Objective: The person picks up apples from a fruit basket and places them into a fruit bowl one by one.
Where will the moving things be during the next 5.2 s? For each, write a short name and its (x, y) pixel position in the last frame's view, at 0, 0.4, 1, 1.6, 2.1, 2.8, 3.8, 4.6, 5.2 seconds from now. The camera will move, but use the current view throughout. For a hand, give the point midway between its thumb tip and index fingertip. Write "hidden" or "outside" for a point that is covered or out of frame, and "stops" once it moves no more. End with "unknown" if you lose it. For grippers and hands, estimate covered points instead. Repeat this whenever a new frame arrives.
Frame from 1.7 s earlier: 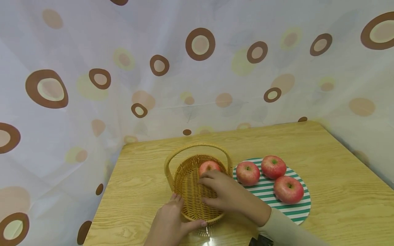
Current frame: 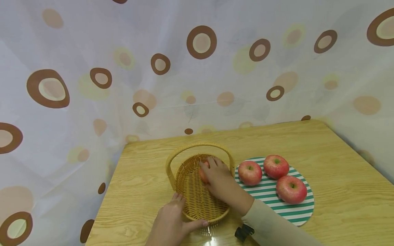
red apple: (210, 173) (207, 178) (206, 187) (206, 192) (206, 194) (206, 195) (212, 196) (227, 193) (241, 194)
right hand: (206, 171) (204, 177) (203, 186) (204, 191) (204, 192) (205, 193) (210, 195) (225, 193) (238, 192)

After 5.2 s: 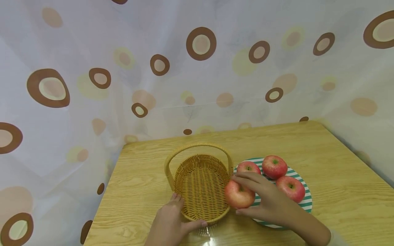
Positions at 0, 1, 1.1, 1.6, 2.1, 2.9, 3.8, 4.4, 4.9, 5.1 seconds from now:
red apple: (239, 194) (261, 195) (262, 195) (263, 197) (263, 198) (263, 197) (259, 199) stops
right hand: (237, 192) (256, 193) (257, 193) (258, 195) (257, 195) (256, 196) stops

